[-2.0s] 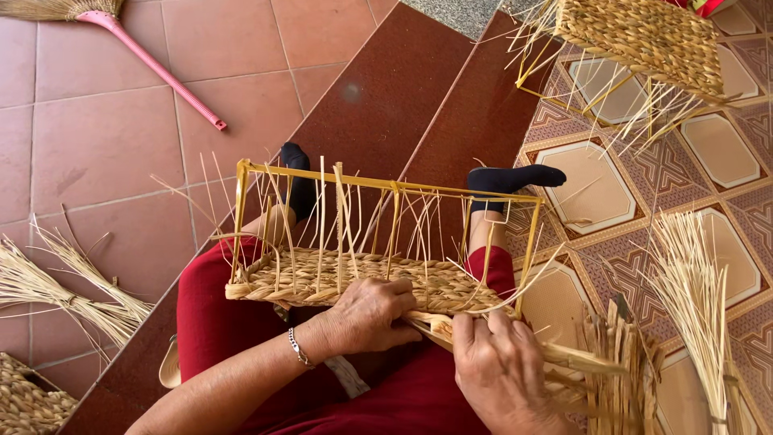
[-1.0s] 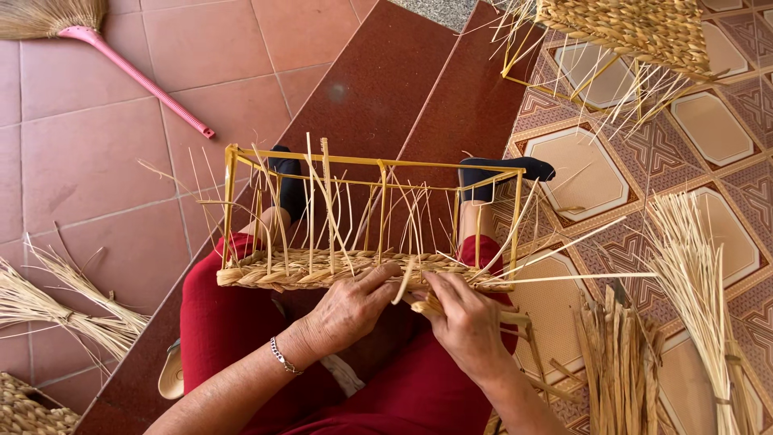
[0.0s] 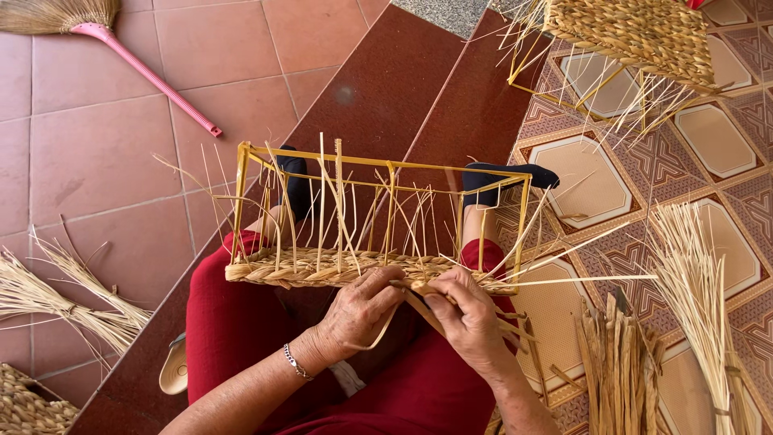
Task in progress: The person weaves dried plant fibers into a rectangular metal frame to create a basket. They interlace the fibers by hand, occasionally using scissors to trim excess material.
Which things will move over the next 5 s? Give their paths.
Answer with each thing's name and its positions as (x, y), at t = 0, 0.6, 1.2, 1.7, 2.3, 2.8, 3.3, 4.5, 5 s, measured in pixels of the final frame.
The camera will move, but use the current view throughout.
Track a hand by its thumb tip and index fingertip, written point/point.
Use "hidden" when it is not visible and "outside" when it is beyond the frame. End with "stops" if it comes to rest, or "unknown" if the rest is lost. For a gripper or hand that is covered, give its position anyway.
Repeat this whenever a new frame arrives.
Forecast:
left hand: (398, 302)/(401, 294) (399, 276)/(398, 274) (392, 279)/(401, 264) (409, 291)/(427, 269) (433, 300)/(425, 284) (423, 290)/(426, 279) (441, 312)/(442, 291) (405, 313)/(413, 303) (423, 263)/(427, 239)
right hand: (428, 300)/(425, 292) (420, 292)/(421, 285) (485, 351)/(488, 336) (456, 332)/(463, 319) (471, 308)/(478, 307) (474, 294)/(484, 289) (514, 315)/(473, 254) (426, 288)/(438, 288) (454, 306)/(457, 297)

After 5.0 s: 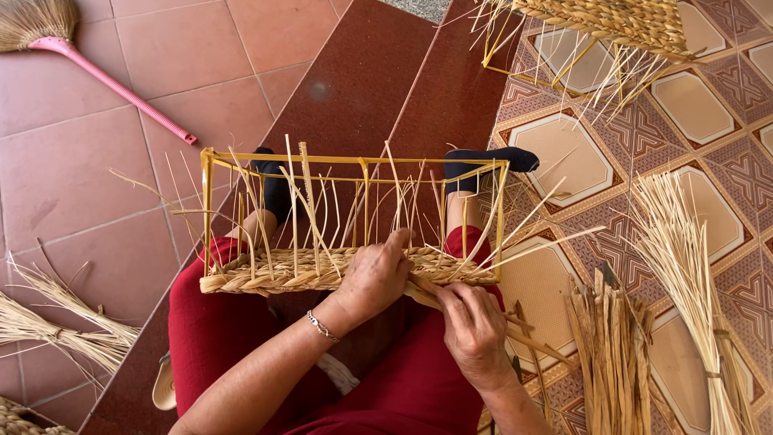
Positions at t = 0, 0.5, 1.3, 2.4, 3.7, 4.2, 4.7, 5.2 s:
left hand: (406, 257)/(407, 233) (404, 270)/(420, 260) (402, 281)/(433, 266) (423, 292)/(427, 286) (416, 292)/(428, 282) (419, 271)/(415, 267) (430, 265)/(421, 258) (424, 259)/(420, 217)
right hand: (438, 297)/(440, 288) (440, 303)/(442, 292) (441, 306)/(445, 300) (471, 287)/(471, 277) (453, 286)/(457, 273) (439, 273)/(457, 285) (442, 277)/(458, 276) (457, 293)/(474, 288)

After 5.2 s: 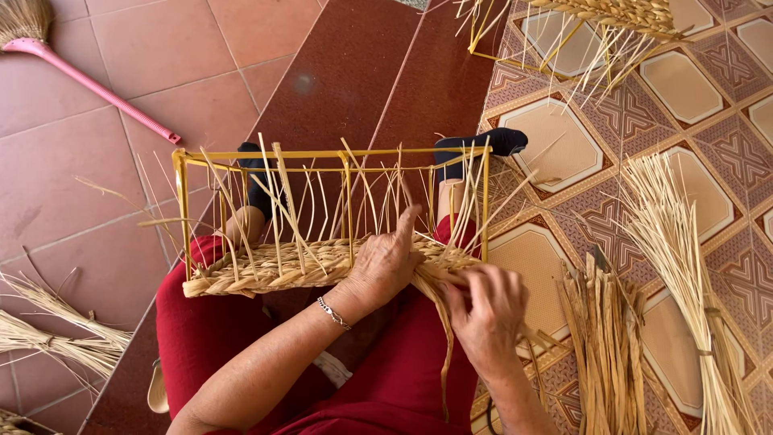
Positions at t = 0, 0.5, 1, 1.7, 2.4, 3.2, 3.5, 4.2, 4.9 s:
left hand: (415, 255)/(410, 213) (436, 260)/(431, 255) (419, 299)/(442, 272) (423, 279)/(428, 268) (429, 251)/(420, 217) (448, 254)/(442, 249) (447, 254)/(438, 254) (465, 302)/(436, 275) (460, 285)/(441, 265)
right hand: (449, 289)/(466, 284) (445, 321)/(450, 294) (465, 300)/(465, 284) (444, 262)/(463, 254) (452, 275)/(467, 273) (460, 247)/(471, 248) (449, 295)/(462, 286) (476, 268)/(477, 263) (476, 255)/(466, 243)

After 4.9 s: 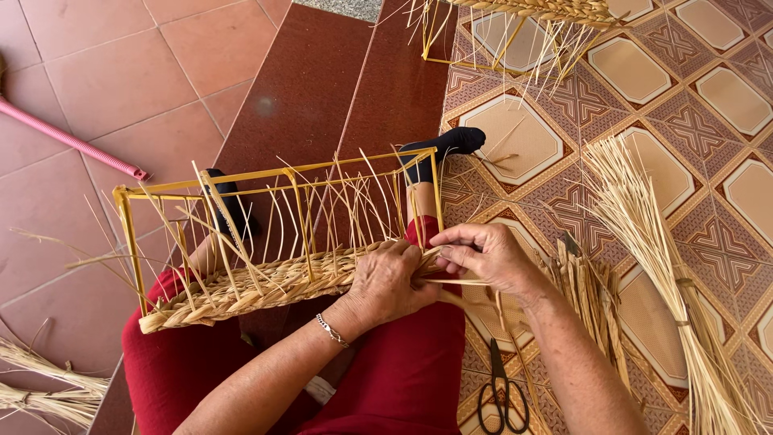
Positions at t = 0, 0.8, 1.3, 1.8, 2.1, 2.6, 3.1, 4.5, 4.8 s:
left hand: (431, 287)/(411, 269) (404, 298)/(406, 293) (407, 241)/(400, 244) (406, 249)/(403, 237) (410, 267)/(427, 240) (417, 265)/(416, 258) (427, 260)/(419, 257) (424, 253)/(413, 204) (419, 260)/(439, 238)
right hand: (444, 255)/(434, 243) (415, 254)/(433, 257) (442, 269)/(445, 265) (416, 306)/(424, 282) (449, 265)/(445, 254) (435, 267)/(443, 237) (436, 275)/(423, 267) (467, 283)/(482, 283) (451, 289)/(461, 279)

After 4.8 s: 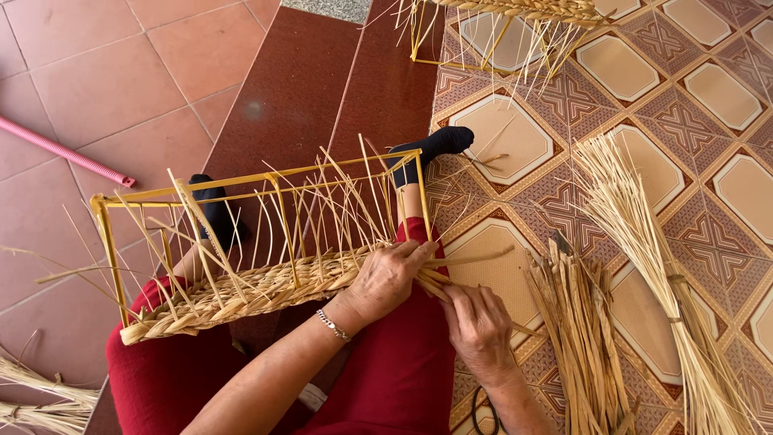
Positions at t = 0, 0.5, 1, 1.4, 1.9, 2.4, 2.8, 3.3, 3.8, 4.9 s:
yellow metal basket frame with partial weave: (266, 251) (265, 253) (266, 252) (264, 252) (265, 253) (262, 249) (266, 254) (260, 255) (267, 225) (234, 235)
left hand: (410, 264)/(428, 243) (417, 267)/(418, 266) (406, 259)/(402, 238) (414, 253)/(399, 229) (421, 261)/(414, 268) (403, 269)/(415, 260) (411, 278)/(422, 260) (434, 250)/(412, 274) (333, 199)/(332, 201) (179, 299)/(175, 292)
right hand: (442, 293)/(451, 283) (487, 277)/(468, 282) (433, 263)/(432, 256) (430, 245)/(421, 246) (422, 241)/(409, 227) (468, 242)/(454, 246) (479, 254)/(455, 255) (455, 306)/(452, 315) (530, 307)/(533, 304) (472, 254)/(474, 250)

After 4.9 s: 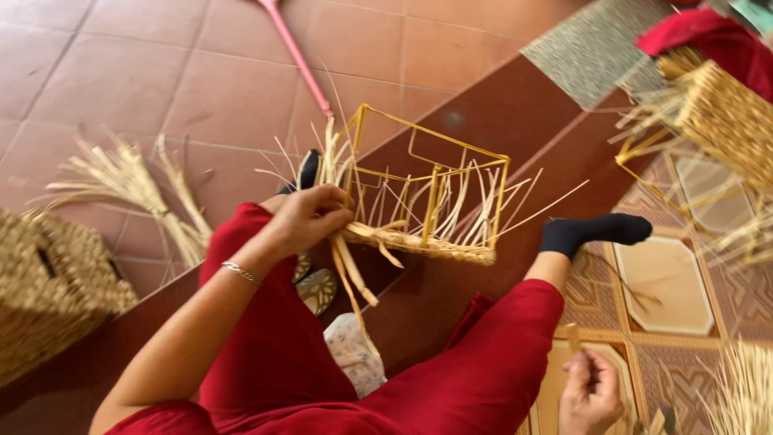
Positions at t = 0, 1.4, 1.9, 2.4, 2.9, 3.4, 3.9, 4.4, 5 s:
yellow metal basket frame with partial weave: (417, 199) (368, 205) (364, 196) (378, 201) (375, 196) (380, 195) (383, 193) (389, 193) (401, 194)
single flat dried fiber strand: (575, 344) (384, 294) (381, 294) (405, 270) (401, 292) (399, 295) (419, 300) stops
left hand: (350, 216)/(348, 209) (316, 262)/(310, 245) (307, 261)/(299, 244) (307, 272)/(313, 247) (327, 236)/(322, 222) (337, 234)/(328, 219) (349, 249)/(346, 234) (354, 240)/(350, 230) (361, 226)/(361, 226)
right hand: (578, 357)/(580, 354) (346, 253)/(349, 249) (313, 252)/(326, 255) (336, 244)/(346, 248) (341, 254)/(347, 247) (342, 253)/(344, 248) (358, 253)/(350, 236) (365, 238)/(374, 231) (365, 253)/(372, 251)

